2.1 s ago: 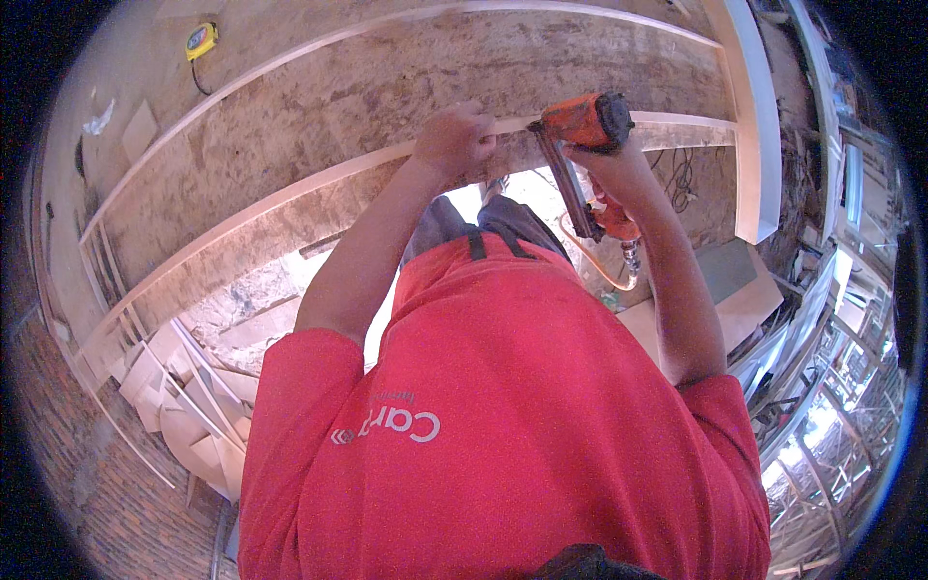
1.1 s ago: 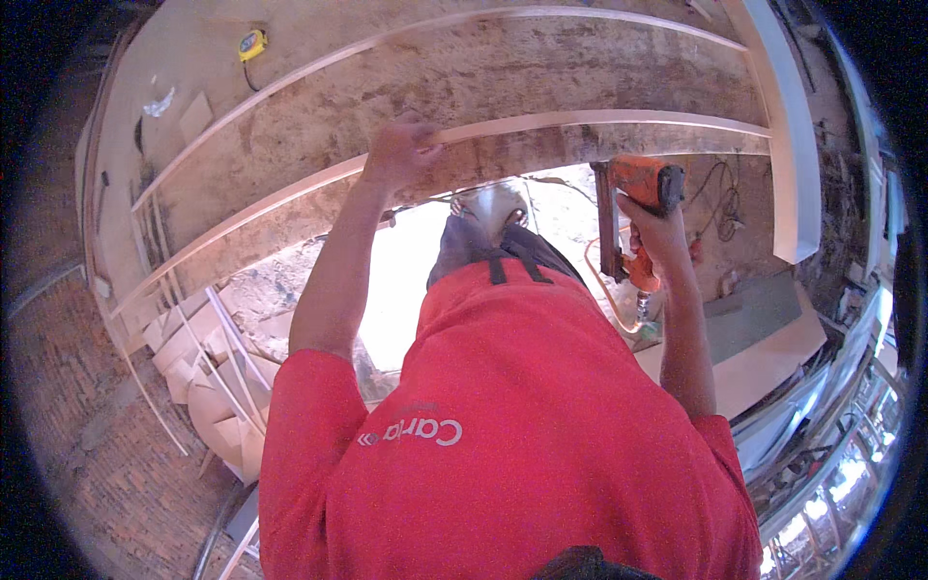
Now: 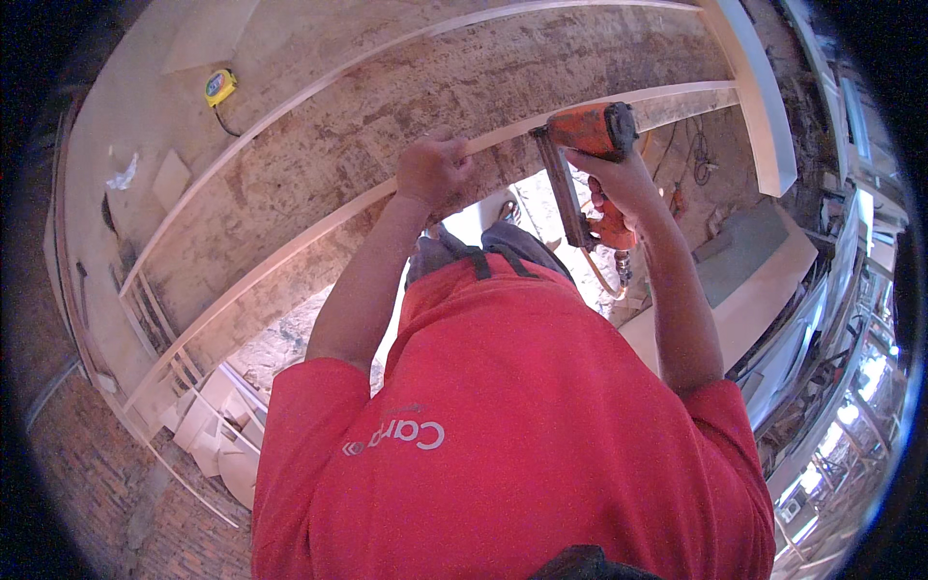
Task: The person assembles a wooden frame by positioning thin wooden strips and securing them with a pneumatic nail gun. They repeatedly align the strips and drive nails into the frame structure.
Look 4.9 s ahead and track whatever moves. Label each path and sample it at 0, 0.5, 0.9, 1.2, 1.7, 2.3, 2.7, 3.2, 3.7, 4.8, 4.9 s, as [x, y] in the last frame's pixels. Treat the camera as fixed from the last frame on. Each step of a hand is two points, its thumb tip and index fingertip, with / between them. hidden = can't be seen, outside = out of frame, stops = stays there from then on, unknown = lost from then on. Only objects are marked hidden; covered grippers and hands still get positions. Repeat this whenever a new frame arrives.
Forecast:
orange pneumatic nail gun: [589, 133] [578, 127] [575, 120] [568, 121] [569, 125] [545, 141] [533, 135] [524, 134] [513, 136] [604, 272] [604, 272]
long thin wooden strip: [374, 194] [378, 194] [381, 192] [381, 196] [379, 195] [359, 205] [360, 206] [360, 206] [361, 206] [385, 175] [386, 175]
left hand: [467, 161]/[460, 156] [471, 161]/[461, 158] [471, 161]/[464, 156] [473, 160]/[465, 157] [472, 160]/[465, 154] [441, 175]/[434, 169] [444, 172]/[437, 164] [445, 172]/[438, 164] [448, 174]/[439, 167] [381, 188]/[378, 176] [382, 189]/[380, 177]
right hand: [569, 156]/[576, 156] [555, 149]/[569, 146] [557, 147]/[567, 140] [549, 149]/[560, 142] [549, 150]/[561, 143] [523, 168]/[534, 160] [513, 164]/[524, 154] [510, 162]/[516, 142] [499, 167]/[504, 142] [584, 285]/[593, 279] [584, 285]/[593, 279]

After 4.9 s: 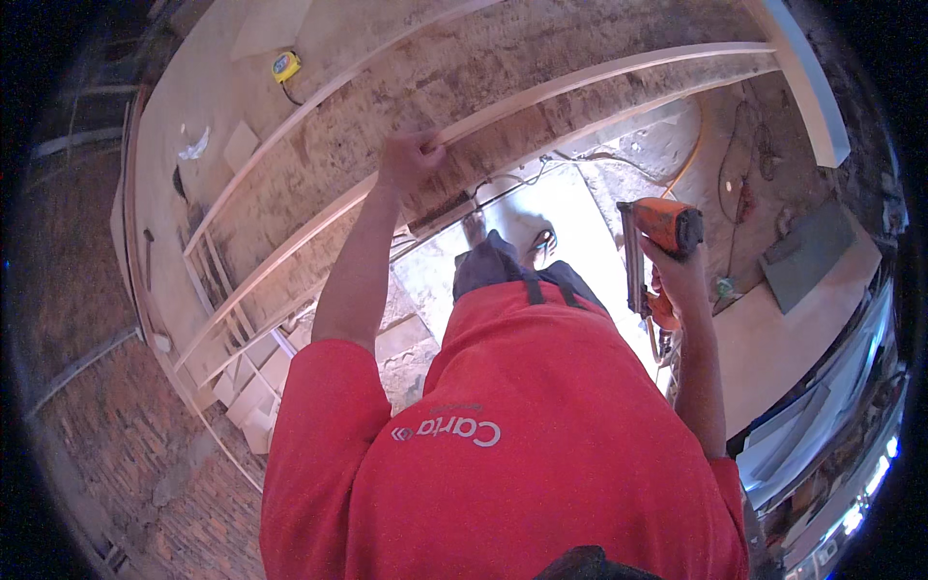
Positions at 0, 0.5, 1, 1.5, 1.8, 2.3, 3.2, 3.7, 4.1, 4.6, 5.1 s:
orange pneumatic nail gun: [663, 228] [560, 123] [537, 105] [532, 102] [532, 101] [519, 106] [524, 114] [498, 118] [483, 126] [480, 122] [471, 124]
long thin wooden strip: [442, 136] [393, 174] [397, 178] [400, 180] [402, 179] [402, 179] [420, 160] stops
left hand: [439, 149]/[437, 139] [459, 145]/[455, 142] [463, 146]/[457, 147] [464, 147]/[461, 144] [466, 147]/[462, 145] [467, 144]/[464, 141] [414, 175]/[409, 172] stops
right hand: [642, 241]/[651, 236] [536, 147]/[555, 151] [516, 132]/[530, 125] [513, 133]/[531, 133] [512, 131]/[532, 128] [497, 137]/[517, 130] [500, 145]/[522, 132] [476, 147]/[494, 138] [464, 159]/[482, 147] [468, 155]/[477, 136] [450, 157]/[474, 147]

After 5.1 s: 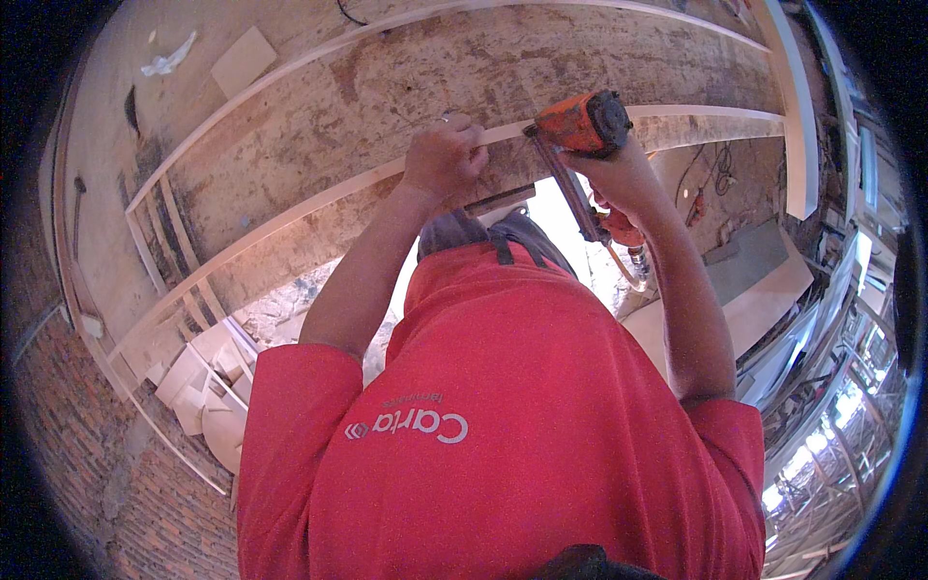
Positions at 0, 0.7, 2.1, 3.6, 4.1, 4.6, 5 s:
orange pneumatic nail gun: [581, 126] [616, 196] [558, 150] [526, 146] [527, 150] [496, 155] [491, 159]
long thin wooden strip: [490, 135] [434, 142] [449, 144] [453, 147] [450, 149] [405, 163] [411, 162]
left hand: [482, 150]/[473, 144] [393, 172]/[383, 160] [437, 154]/[431, 153] [443, 160]/[437, 160] [438, 158]/[431, 154] [386, 185]/[380, 179] [389, 184]/[383, 179]
right hand: [557, 153]/[566, 145] [596, 213]/[605, 218] [529, 168]/[543, 169] [498, 174]/[518, 166] [498, 176]/[515, 168] [464, 184]/[487, 171] [460, 193]/[485, 168]

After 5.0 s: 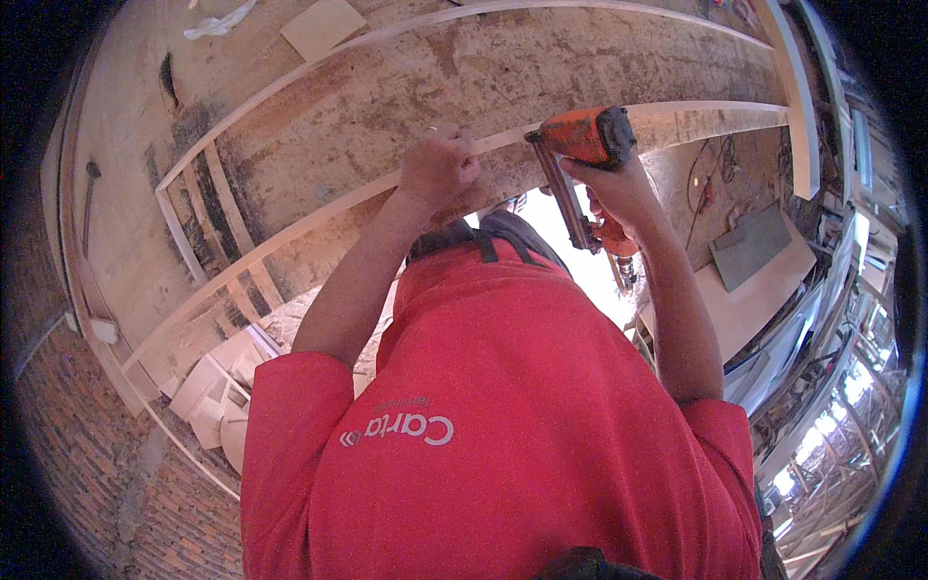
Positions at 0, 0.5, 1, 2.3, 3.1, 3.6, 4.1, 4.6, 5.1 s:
orange pneumatic nail gun: [586, 139] [582, 136] [571, 136] [623, 239] [555, 170] [534, 154] [527, 156] [507, 159] [618, 220]
long thin wooden strip: [493, 142] [490, 143] [490, 143] [459, 130] [466, 147] [467, 153] [466, 154] [457, 158] [549, 112]
left hand: [471, 162]/[463, 158] [467, 163]/[460, 156] [471, 158]/[462, 156] [424, 166]/[412, 159] [442, 171]/[434, 165] [445, 171]/[437, 164] [449, 174]/[441, 165] [442, 173]/[436, 168] [482, 137]/[477, 94]
right hand: [562, 167]/[575, 147] [561, 164]/[571, 147] [555, 164]/[563, 152] [606, 252]/[614, 257] [524, 197]/[543, 187] [507, 184]/[526, 167] [504, 186]/[517, 167] [481, 183]/[499, 162] [604, 222]/[610, 227]

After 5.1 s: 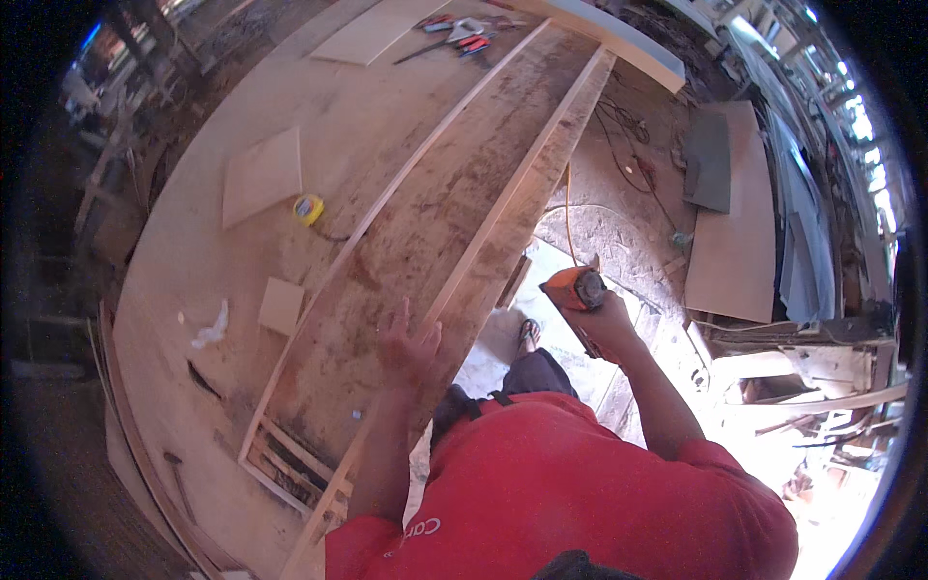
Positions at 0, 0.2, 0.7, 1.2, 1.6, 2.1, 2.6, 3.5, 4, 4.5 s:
orange pneumatic nail gun: [574, 293] [627, 294] [681, 279] [671, 273] [640, 295] [678, 282] [814, 229] [809, 134] [501, 321] [507, 327]
long thin wooden strip: [467, 261] [485, 229] [481, 184] [482, 187] [457, 256] [451, 281] [382, 383] [382, 383] [382, 383] [415, 363]
left hand: [435, 325]/[406, 299] [471, 288]/[443, 265] [456, 252]/[445, 252] [461, 252]/[448, 250] [422, 307]/[393, 288] [366, 435]/[348, 430] [506, 377]/[497, 373] [505, 475]/[492, 478] [392, 473]/[365, 470] [397, 414]/[385, 408]
right hand: [565, 306]/[576, 301] [620, 314]/[627, 305] [676, 292]/[679, 291] [666, 283]/[670, 287] [633, 312]/[638, 310] [680, 301]/[683, 282] [819, 232]/[818, 220] [822, 156]/[819, 89] [510, 351]/[502, 325] [504, 359]/[507, 345]

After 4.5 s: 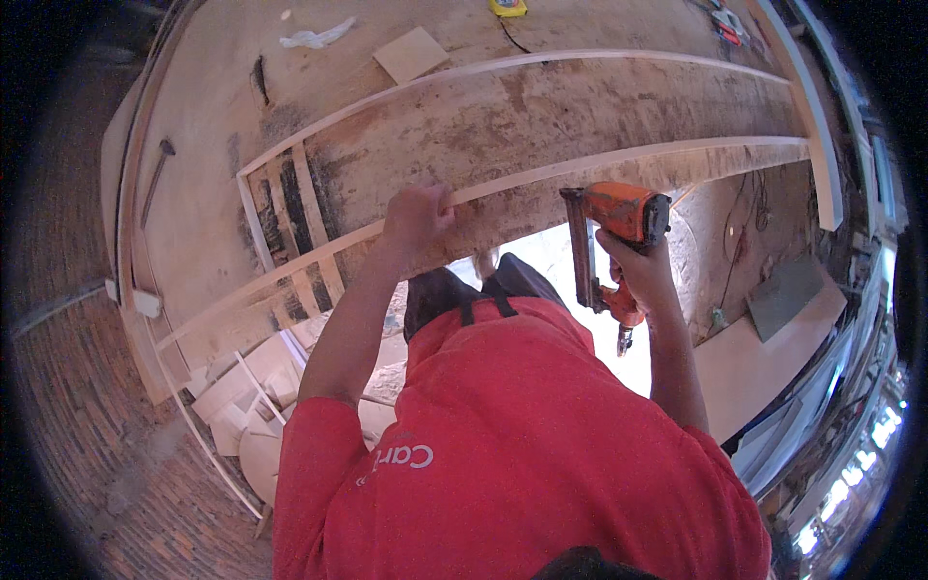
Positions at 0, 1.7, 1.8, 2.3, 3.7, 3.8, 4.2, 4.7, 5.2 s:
orange pneumatic nail gun: [622, 215] [554, 195] [553, 190] [542, 194] [525, 208] [526, 207] [522, 203] [504, 199] [498, 202]
long thin wooden strip: [500, 184] [486, 204] [486, 200] [483, 199] [461, 202] [461, 204] [459, 205] stops
left hand: [449, 212]/[443, 198] [456, 220]/[451, 215] [456, 217]/[451, 211] [456, 217]/[451, 210] [424, 228]/[418, 221] [425, 225]/[421, 217] stops
right hand: [599, 235]/[606, 228] [532, 217]/[547, 211] [533, 212]/[547, 202] [520, 219]/[537, 202] [505, 233]/[519, 216] [508, 233]/[522, 218] [499, 233]/[517, 207] [481, 223]/[498, 202] [478, 229]/[495, 207]

